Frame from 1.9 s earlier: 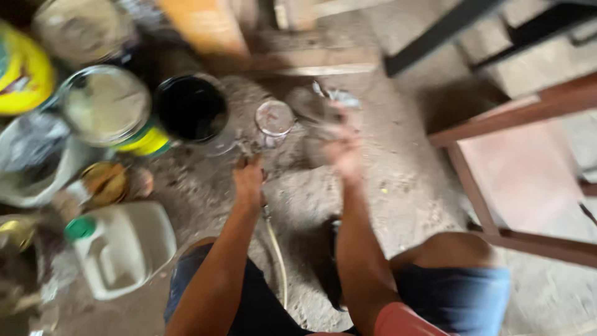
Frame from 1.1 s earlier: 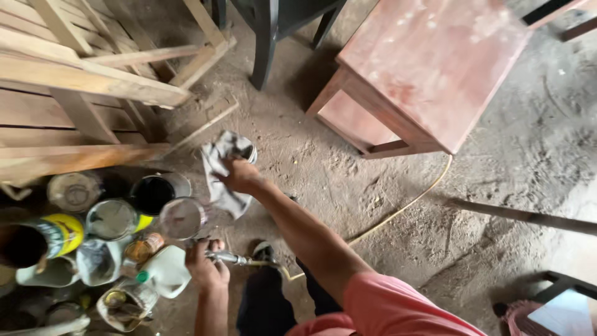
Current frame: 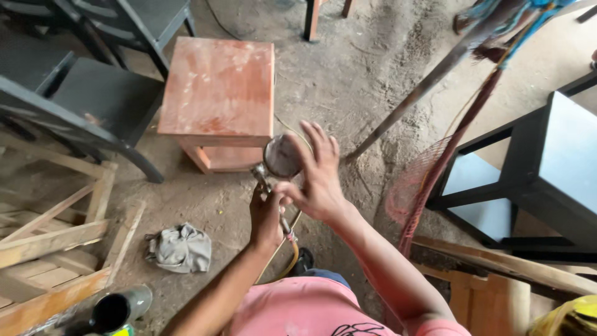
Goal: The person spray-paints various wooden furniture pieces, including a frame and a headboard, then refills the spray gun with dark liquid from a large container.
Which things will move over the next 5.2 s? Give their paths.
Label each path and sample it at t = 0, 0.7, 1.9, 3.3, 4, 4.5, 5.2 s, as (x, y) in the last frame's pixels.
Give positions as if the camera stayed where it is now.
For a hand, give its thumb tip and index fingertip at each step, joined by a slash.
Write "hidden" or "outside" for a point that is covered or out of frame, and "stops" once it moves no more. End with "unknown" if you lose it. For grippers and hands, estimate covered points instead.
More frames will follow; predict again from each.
metal spray gun with paint cup: (274, 174) (395, 66) outside outside outside outside outside
yellow air hose: (293, 259) (410, 178) hidden outside outside outside outside
left hand: (280, 186)/(278, 182) (400, 84)/(400, 93) unknown
right hand: (277, 187)/(295, 140) (382, 124)/(396, 89) outside outside outside outside outside

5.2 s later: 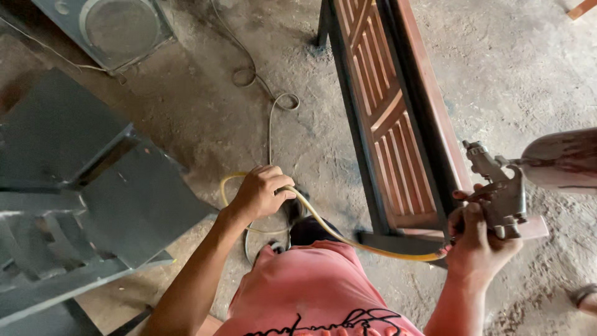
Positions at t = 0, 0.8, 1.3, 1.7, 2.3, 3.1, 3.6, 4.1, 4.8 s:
metal spray gun with paint cup: (518, 173) outside outside outside outside outside outside outside outside
yellow air hose: (312, 213) (274, 58) outside outside outside outside outside outside outside
left hand: (294, 194)/(289, 186) (254, 47)/(247, 38) outside outside outside outside outside outside outside
right hand: (473, 203)/(477, 188) (373, 12)/(372, 5) outside outside outside outside outside outside outside

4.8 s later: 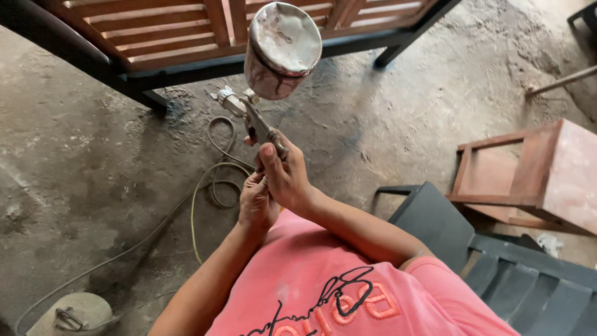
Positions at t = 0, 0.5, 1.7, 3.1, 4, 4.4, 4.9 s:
metal spray gun with paint cup: (261, 98) (267, 95) (179, 95) (226, 148) (189, 79) (237, 73) (295, 68)
yellow air hose: (196, 196) (133, 205) (146, 203) (141, 168) (144, 132) (162, 120) (235, 127)
left hand: (271, 171)/(276, 157) (264, 177)/(266, 172) (273, 195)/(271, 183) (208, 188)/(206, 190) (179, 133)/(179, 133) (202, 126)/(201, 124) (231, 128)/(225, 124)
right hand: (266, 145)/(251, 137) (258, 153)/(243, 145) (203, 155)/(201, 138) (224, 162)/(226, 158) (191, 97)/(194, 97) (236, 90)/(240, 92) (290, 83)/(294, 87)

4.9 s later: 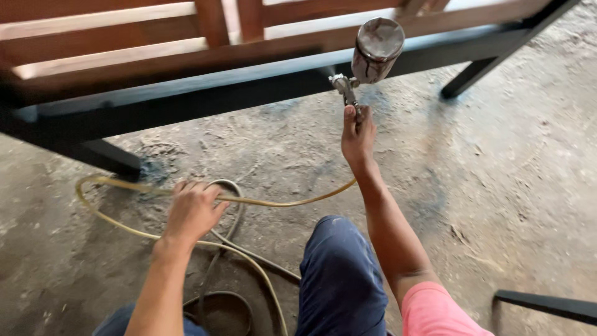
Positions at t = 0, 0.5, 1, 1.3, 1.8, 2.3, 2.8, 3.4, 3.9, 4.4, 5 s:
metal spray gun with paint cup: (357, 78) (437, 65) (264, 89) (162, 100) (93, 103) (272, 78) (285, 67) (71, 104) (171, 73) (289, 67) (195, 104)
yellow air hose: (238, 200) (248, 198) (174, 218) (21, 263) (15, 260) (69, 212) (61, 231) (9, 274) (46, 228) (87, 200) (76, 211)
left hand: (229, 204)/(219, 196) (225, 212)/(216, 205) (154, 223)/(147, 225) (119, 233)/(121, 231) (112, 231)/(115, 226) (165, 199)/(157, 187) (155, 202)/(147, 192) (115, 225)/(106, 223) (145, 201)/(137, 191) (184, 193)/(181, 182) (163, 206)/(164, 200)
right hand: (348, 107)/(353, 118) (410, 88)/(405, 97) (262, 121)/(267, 130) (171, 135)/(179, 141) (105, 143)/(122, 141) (270, 112)/(274, 119) (282, 103)/(280, 105) (87, 135)/(111, 135) (175, 109)/(193, 114) (279, 100)/(285, 109) (210, 134)/(211, 141)

